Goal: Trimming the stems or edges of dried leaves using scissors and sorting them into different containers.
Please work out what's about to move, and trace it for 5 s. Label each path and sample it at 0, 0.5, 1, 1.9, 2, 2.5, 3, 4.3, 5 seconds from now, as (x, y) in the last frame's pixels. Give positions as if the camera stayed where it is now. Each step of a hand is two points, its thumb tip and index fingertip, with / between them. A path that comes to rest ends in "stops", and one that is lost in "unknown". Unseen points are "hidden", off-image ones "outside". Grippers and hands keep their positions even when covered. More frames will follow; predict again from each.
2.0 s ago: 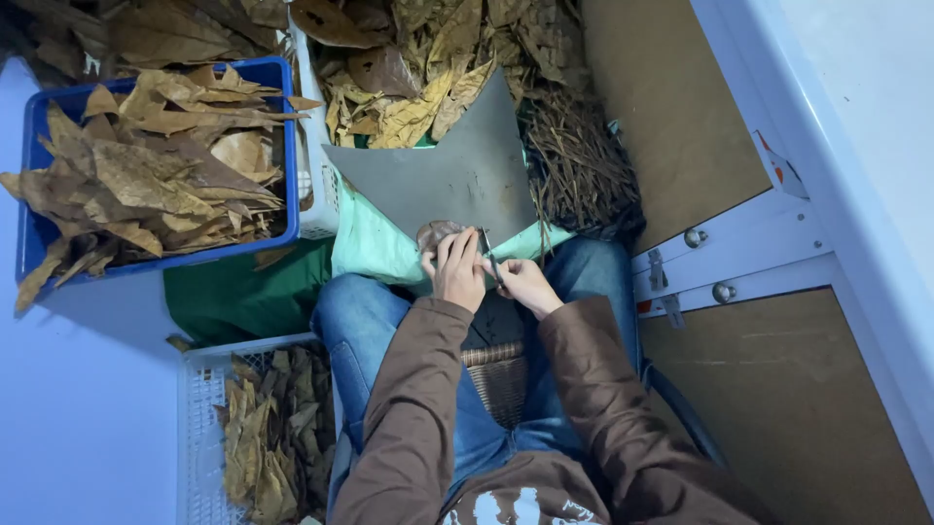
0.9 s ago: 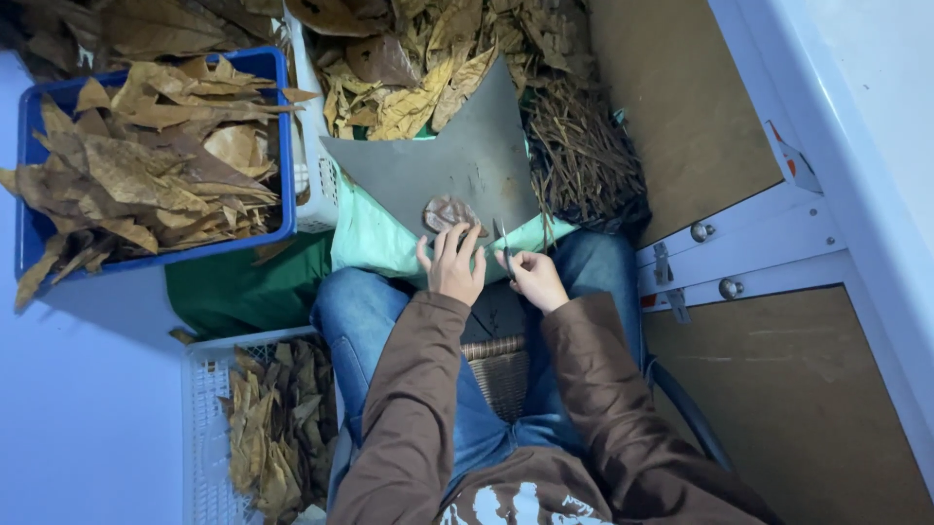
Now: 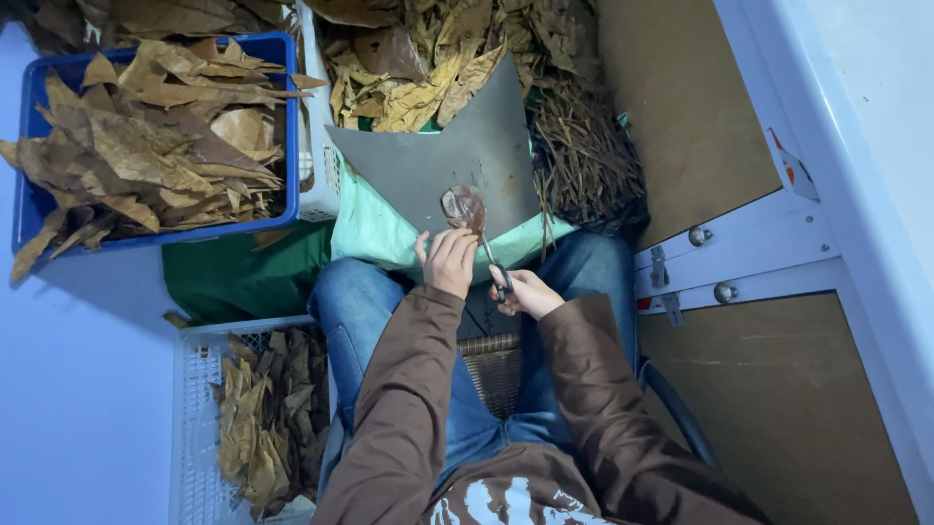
black-handled scissors: (495, 268) (492, 268) (491, 266) (486, 259) (487, 257) (485, 256) stops
right hand: (488, 270)/(494, 292) (485, 270)/(493, 294) (485, 264)/(490, 291) (475, 253)/(481, 278) (476, 254)/(483, 278) stops

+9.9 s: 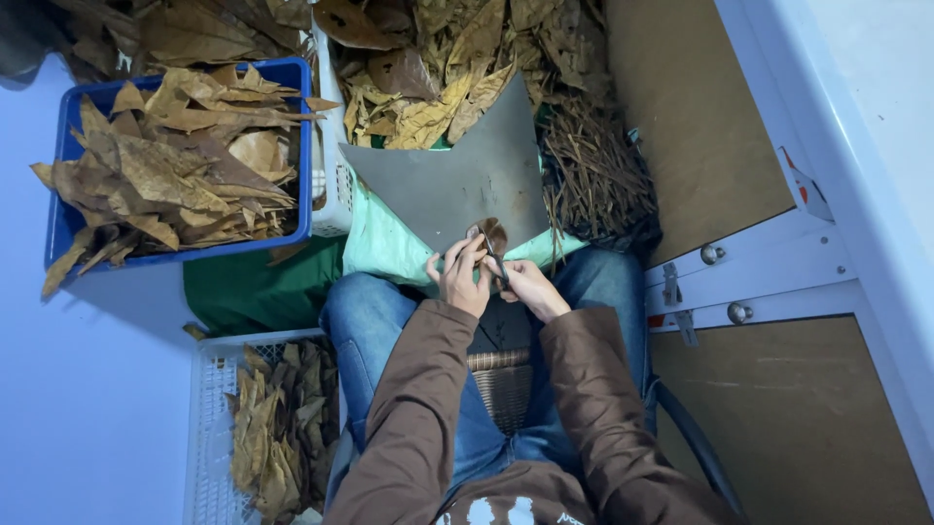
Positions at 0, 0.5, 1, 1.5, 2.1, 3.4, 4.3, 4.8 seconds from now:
black-handled scissors: (495, 258) (495, 260) (497, 258) (498, 251) (500, 275) (495, 284) stops
brown dried leaf: (486, 238) (486, 238) (488, 236) (483, 236) (450, 224) (462, 228) stops
left hand: (483, 258)/(486, 256) (483, 258)/(488, 259) (484, 261)/(485, 264) (481, 265)/(485, 266) (466, 253)/(467, 249) (478, 255)/(480, 256) stops
right hand: (490, 267)/(501, 282) (489, 263)/(500, 282) (490, 256)/(502, 280) (487, 254)/(505, 277) (492, 277)/(503, 300) (485, 283)/(492, 316) stops

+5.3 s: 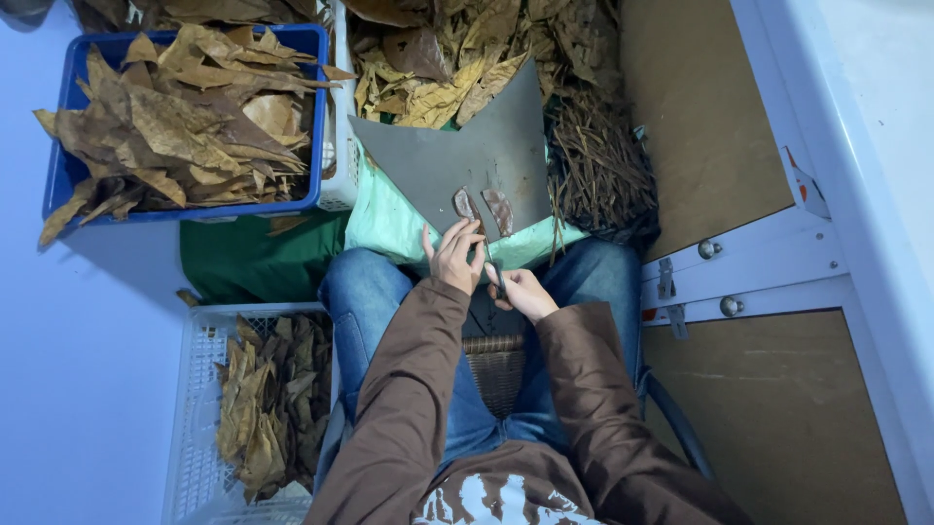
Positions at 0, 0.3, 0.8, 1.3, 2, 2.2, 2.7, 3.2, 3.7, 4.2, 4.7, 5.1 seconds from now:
black-handled scissors: (495, 268) (494, 268) (492, 266) (495, 265) (524, 254) (518, 253) (498, 264) (493, 259) stops
left hand: (481, 241)/(481, 241) (481, 241)/(481, 242) (480, 242)/(481, 242) (478, 237)/(479, 239) (497, 207)/(500, 206) (491, 216)/(503, 205) (473, 230)/(474, 219) (473, 223)/(473, 222) (474, 225)/(474, 224) stops
right hand: (482, 267)/(491, 296) (482, 267)/(491, 296) (483, 266)/(492, 295) (485, 267)/(495, 295) (514, 245)/(508, 276) (505, 247)/(502, 275) (489, 264)/(496, 291) (484, 259)/(494, 289) stops

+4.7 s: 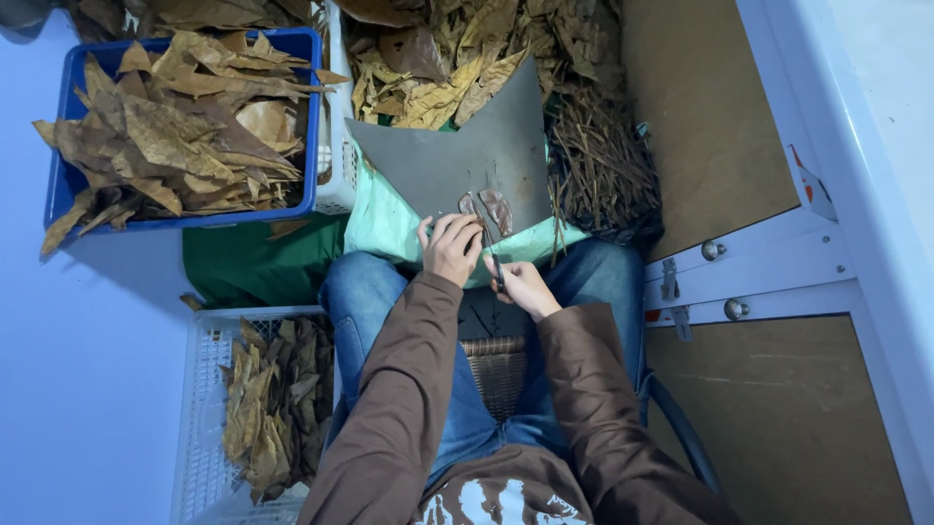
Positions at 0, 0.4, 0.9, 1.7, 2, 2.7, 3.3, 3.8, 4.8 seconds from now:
brown dried leaf: (470, 209) (468, 209) (472, 210) (476, 216) (476, 216) (477, 217) (477, 219) stops
left hand: (479, 229)/(480, 229) (479, 230)/(479, 230) (481, 235)/(479, 226) (477, 236)/(485, 233) (479, 235)/(484, 234) (480, 239)/(484, 238) (478, 241)/(482, 240) (480, 243)/(484, 244) (482, 249)/(486, 246)

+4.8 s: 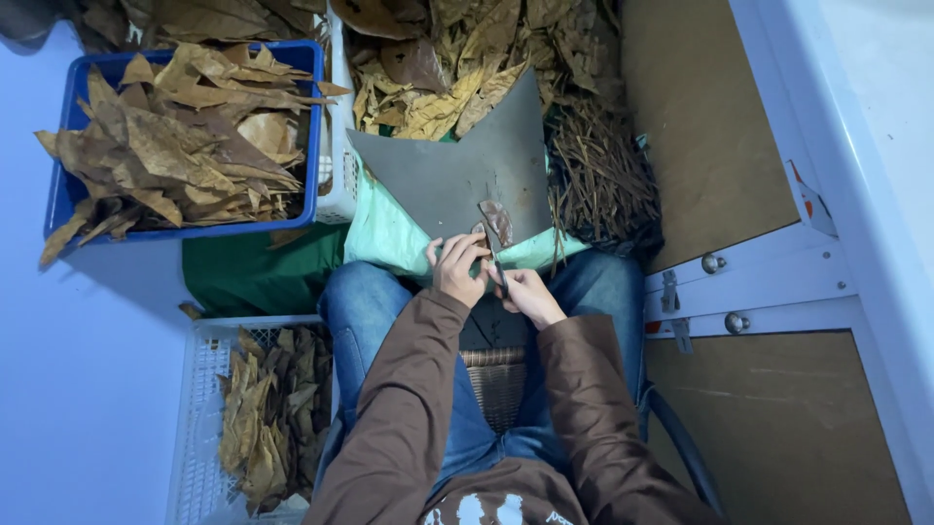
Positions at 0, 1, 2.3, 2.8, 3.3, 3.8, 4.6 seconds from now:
black-handled scissors: (495, 257) (496, 256) (497, 257) (504, 239) (482, 218) stops
brown dried leaf: (480, 236) (481, 240) (482, 243) (474, 228) (466, 223) (464, 223) (445, 218)
left hand: (482, 260)/(486, 257) (486, 259)/(486, 260) (485, 261)/(486, 264) (468, 246)/(471, 244) (477, 246)/(474, 226) (477, 244)/(470, 231) (451, 239)/(456, 232)
right hand: (486, 265)/(496, 294) (486, 270)/(497, 292) (488, 264)/(496, 287) (502, 253)/(514, 270) (487, 231)/(506, 227) (490, 220)/(502, 225) (515, 223)/(531, 221)

